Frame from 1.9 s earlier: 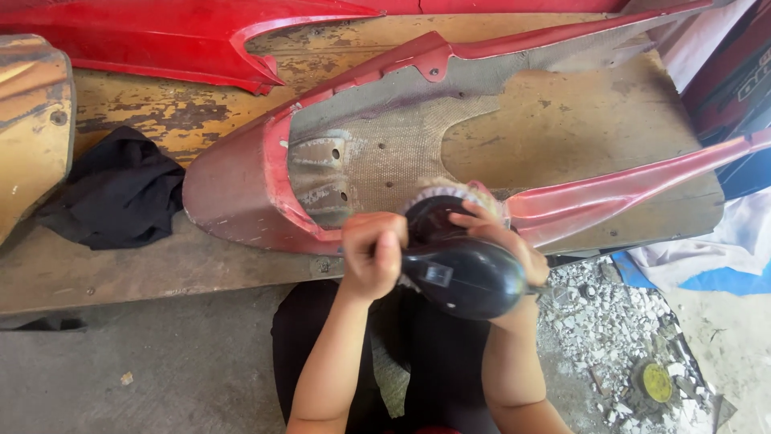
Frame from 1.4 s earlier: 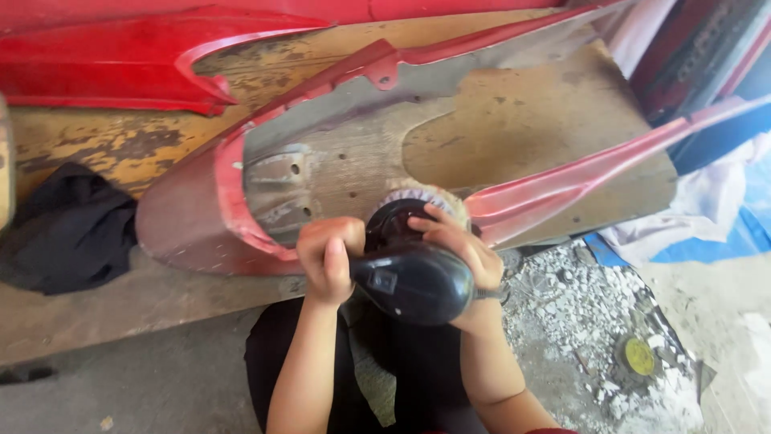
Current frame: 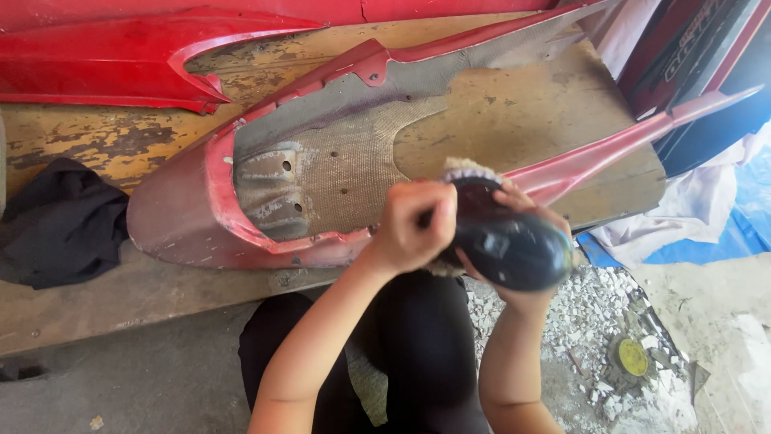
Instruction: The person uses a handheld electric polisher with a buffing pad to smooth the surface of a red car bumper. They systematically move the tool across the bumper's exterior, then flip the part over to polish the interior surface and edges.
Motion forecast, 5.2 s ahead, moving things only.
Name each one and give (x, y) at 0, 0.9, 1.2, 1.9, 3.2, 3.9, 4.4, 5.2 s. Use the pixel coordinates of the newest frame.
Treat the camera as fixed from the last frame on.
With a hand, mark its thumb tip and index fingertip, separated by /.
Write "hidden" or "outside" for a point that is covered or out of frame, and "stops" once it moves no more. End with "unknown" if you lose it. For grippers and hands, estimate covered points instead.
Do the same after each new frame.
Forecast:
black electric polisher with wool pad: (496, 235) (530, 218) (571, 227) (568, 216) (599, 252) (582, 248) (579, 250) (602, 215)
left hand: (452, 204)/(438, 217) (492, 178)/(476, 193) (541, 197)/(527, 203) (542, 181)/(526, 189) (609, 236)/(565, 235) (584, 238)/(551, 234) (575, 234)/(542, 234) (590, 192)/(568, 192)
right hand: (458, 251)/(526, 210) (486, 242)/(550, 190) (524, 242)/(601, 207) (522, 230)/(595, 196) (547, 267)/(619, 246) (534, 255)/(608, 238) (529, 253)/(605, 238) (551, 224)/(635, 204)

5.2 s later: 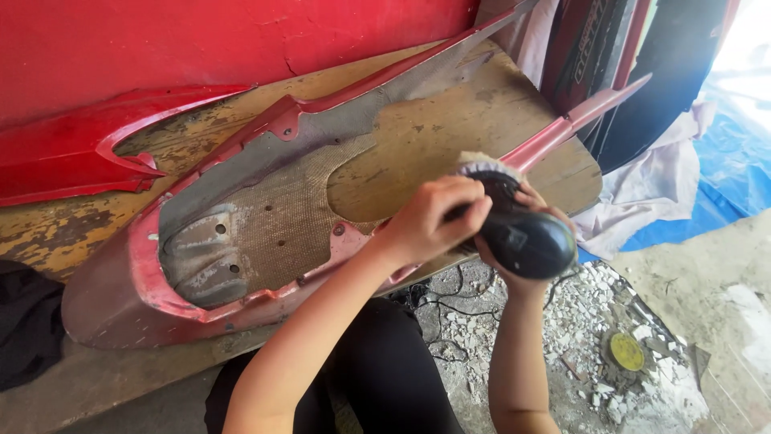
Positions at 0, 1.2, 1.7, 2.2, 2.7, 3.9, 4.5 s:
black electric polisher with wool pad: (512, 225) (578, 183) (597, 187) (622, 204) (570, 182) (534, 176) (534, 174)
faded red U-shaped bumper fairing: (316, 203) (316, 203) (316, 203) (323, 196) (311, 193) (309, 186) (318, 190)
left hand: (487, 207)/(474, 209) (559, 151)/(545, 159) (583, 154)/(567, 162) (518, 171)/(490, 135) (468, 146)/(443, 166) (411, 152)/(397, 155) (256, 161)/(226, 134)
right hand: (475, 239)/(545, 209) (525, 199)/(607, 167) (544, 196)/(631, 174) (609, 206)/(680, 200) (595, 169)/(595, 168) (566, 160)/(588, 155) (582, 164)/(604, 169)

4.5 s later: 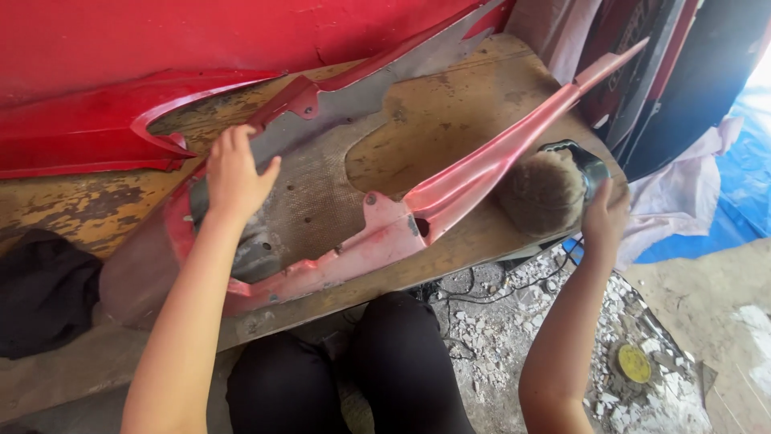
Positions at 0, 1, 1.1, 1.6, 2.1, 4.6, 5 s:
black electric polisher with wool pad: (554, 187) (549, 206) stops
faded red U-shaped bumper fairing: (335, 190) (325, 182) (323, 181) (279, 243) (262, 263) (327, 134) (330, 159)
left hand: (278, 159)/(251, 132) (224, 172)/(202, 170) (222, 177)/(200, 176) (141, 274)/(114, 288) (145, 334)/(77, 333) (387, 194)/(363, 218) (402, 198)/(377, 218)
right hand: (605, 180)/(628, 186) (418, 147)/(441, 147) (424, 142)/(447, 140) (371, 149)/(393, 140) (289, 156)/(316, 137) unknown

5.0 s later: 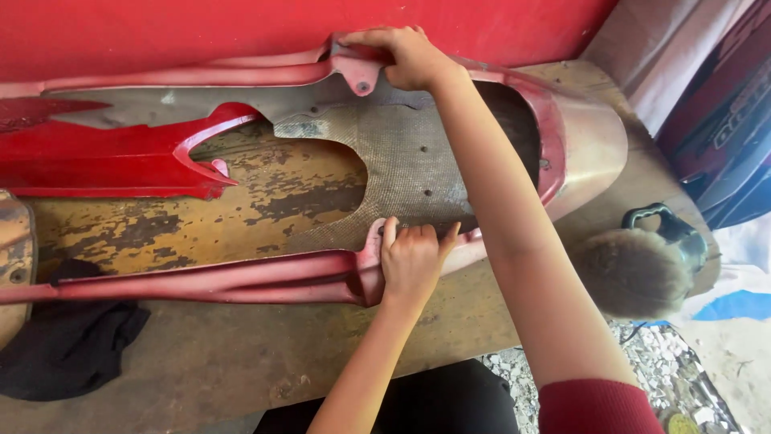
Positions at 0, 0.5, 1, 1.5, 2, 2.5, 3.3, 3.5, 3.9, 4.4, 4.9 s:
black electric polisher with wool pad: (641, 263) (641, 263) (641, 263) (630, 244) (636, 243) (713, 233) (483, 289) (437, 321) (272, 393) outside outside
faded red U-shaped bumper fairing: (379, 178) (384, 195) (380, 206) (394, 187) (394, 187) (394, 187) (355, 207) (358, 207) (326, 234) stops
left hand: (456, 228)/(426, 247) (467, 227)/(440, 246) (461, 234)/(428, 254) (671, 186)/(638, 161) (657, 189)/(634, 181) outside/(749, 164) (393, 232)/(386, 264) (376, 238)/(377, 243) (98, 291)/(163, 237) outside outside
right hand: (397, 73)/(343, 41) (388, 99)/(340, 75) (575, 146)/(574, 107) (686, 233)/(650, 262) (678, 229)/(657, 230) (739, 226)/(749, 202) (513, 290)/(585, 238) (464, 318)/(537, 245) (329, 367)/(377, 269) (7, 419)/(45, 384) outside

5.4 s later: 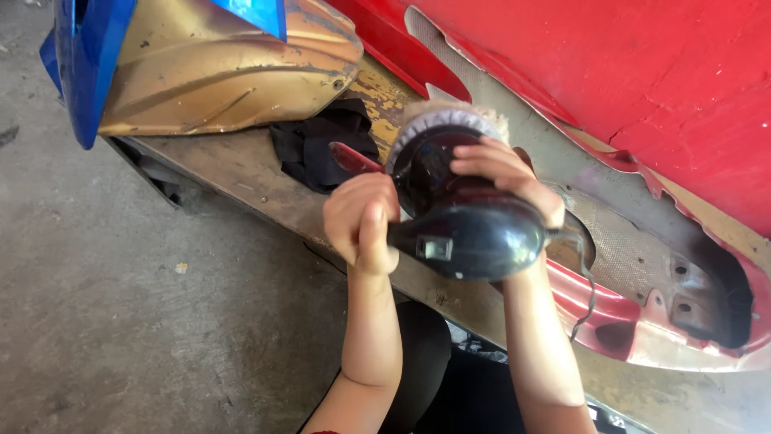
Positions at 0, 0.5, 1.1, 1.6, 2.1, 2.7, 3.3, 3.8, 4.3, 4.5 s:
black electric polisher with wool pad: (455, 205) (458, 214) (423, 201) (387, 193) (370, 176) (334, 174) (354, 192) (408, 203) (426, 224) (414, 230)
left hand: (378, 207)/(380, 224) (361, 213)/(372, 228) (326, 213)/(343, 223) (258, 204)/(309, 223) (238, 205)/(301, 220) (199, 229)/(263, 230) (226, 245)/(282, 244) (321, 231)/(345, 240) (328, 244)/(356, 256) (287, 251)/(333, 260)
right hand: (476, 190)/(495, 186) (481, 202)/(491, 194) (446, 191)/(458, 187) (395, 189)/(414, 174) (387, 165)/(407, 160) (329, 192)/(334, 173) (350, 204)/(355, 200) (419, 213)/(433, 210) (433, 234)/(439, 233) (399, 249)/(404, 254)

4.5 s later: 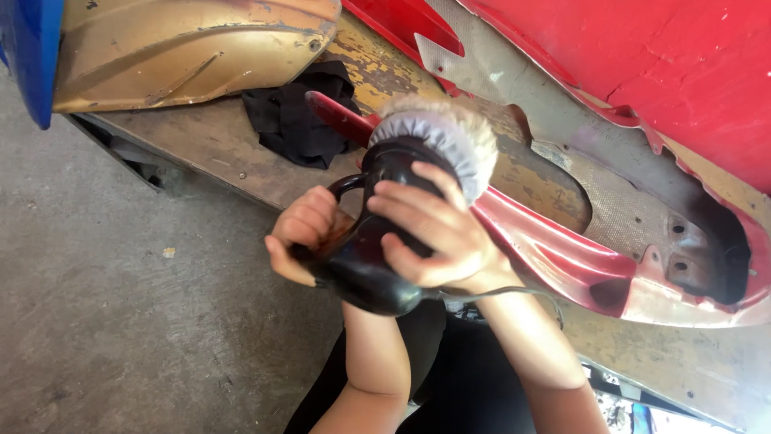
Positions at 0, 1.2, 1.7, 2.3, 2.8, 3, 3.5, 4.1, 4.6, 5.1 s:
black electric polisher with wool pad: (404, 215) (442, 253) (455, 248) (435, 259) (413, 250) (424, 248) (432, 247) (416, 249) (415, 255) (412, 256)
left hand: (268, 246)/(319, 250) (314, 288)/(350, 286) (358, 283)/(383, 279) (328, 301)/(360, 294) (304, 287)/(339, 285) (321, 292)/(351, 288) (321, 284)/(351, 282) (293, 287)/(333, 284) (306, 287)/(341, 286) (284, 285)/(326, 284)
right hand: (388, 237)/(394, 243) (450, 267)/(461, 279) (464, 261)/(464, 259) (453, 288)/(437, 270) (425, 267)/(426, 281) (429, 267)/(433, 277) (431, 264)/(440, 272) (415, 265)/(417, 264) (403, 272)/(400, 275) (403, 273)/(402, 275)

